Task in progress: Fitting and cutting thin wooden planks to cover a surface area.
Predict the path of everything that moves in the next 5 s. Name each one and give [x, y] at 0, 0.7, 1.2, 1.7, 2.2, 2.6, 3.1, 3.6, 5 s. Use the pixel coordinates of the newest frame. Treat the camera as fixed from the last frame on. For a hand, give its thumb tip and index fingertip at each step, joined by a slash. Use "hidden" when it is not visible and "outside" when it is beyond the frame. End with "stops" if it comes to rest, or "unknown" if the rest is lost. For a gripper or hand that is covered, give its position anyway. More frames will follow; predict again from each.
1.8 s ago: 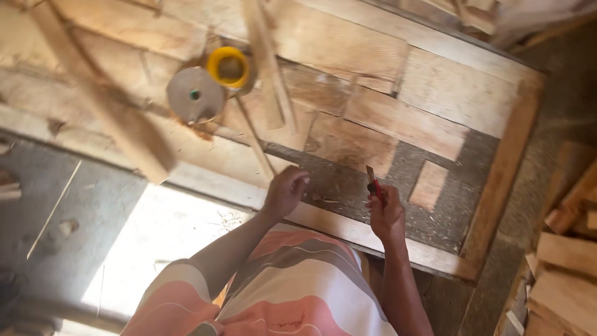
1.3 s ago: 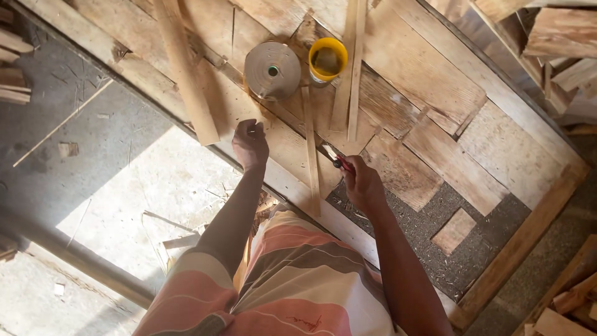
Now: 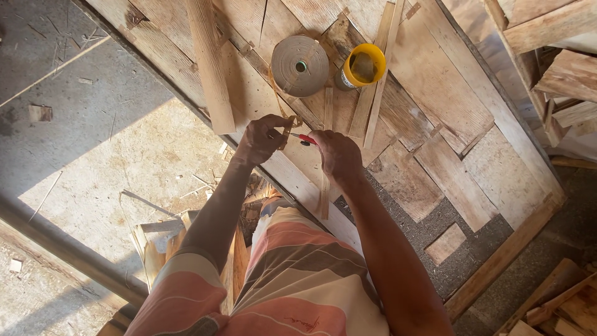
red utility knife: [306, 139] [297, 138] [326, 161] [360, 209] [359, 204] stops
short strip of brown paper tape: [285, 133] [288, 133] [288, 135] [307, 134] [352, 142] [364, 99] [368, 73] stops
left hand: [288, 134]/[291, 123] [288, 139]/[296, 124] [290, 132]/[293, 106] [308, 129]/[308, 123] [349, 137]/[347, 134] [362, 96]/[358, 90] [363, 66]/[338, 49] [366, 67]/[334, 63] [366, 64]/[360, 71]
right hand: [319, 143]/[313, 135] [309, 148]/[308, 142] [347, 167]/[343, 160] [377, 215]/[376, 208] [375, 170]/[376, 166] [370, 105]/[367, 104] [375, 73]/[390, 64] [373, 72]/[390, 62] [377, 98]/[370, 68]

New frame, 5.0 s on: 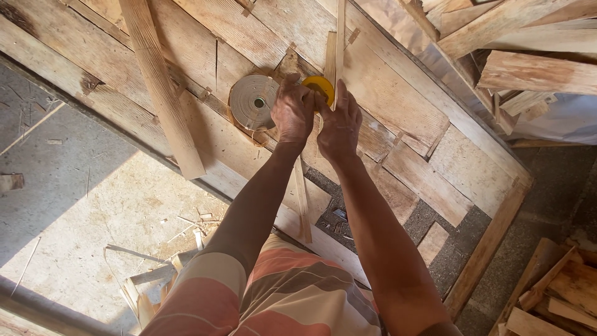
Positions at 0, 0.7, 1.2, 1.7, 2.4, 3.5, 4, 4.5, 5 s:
short strip of brown paper tape: [317, 101] [317, 101] [327, 112] [363, 151] [405, 180] [331, 134] [321, 115] [322, 106] [326, 108]
left hand: [311, 92]/[307, 99] [309, 91]/[305, 92] [321, 106]/[316, 109] [352, 143]/[345, 132] [385, 166]/[390, 172] [326, 129]/[316, 116] [305, 108]/[310, 84] [318, 102]/[289, 98] [307, 95]/[275, 96]
right hand: [328, 120]/[316, 95] [332, 118]/[319, 100] [331, 115]/[348, 100] [370, 153]/[381, 146] [417, 184]/[425, 177] [335, 135]/[349, 124] [326, 112]/[340, 99] [324, 110]/[340, 96] [333, 110]/[349, 99]

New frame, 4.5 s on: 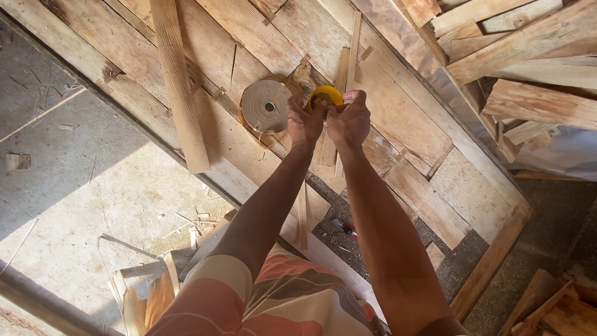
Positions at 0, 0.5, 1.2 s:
left hand: [326, 101]/[299, 95] [316, 92]/[285, 92] [324, 98]/[316, 80]

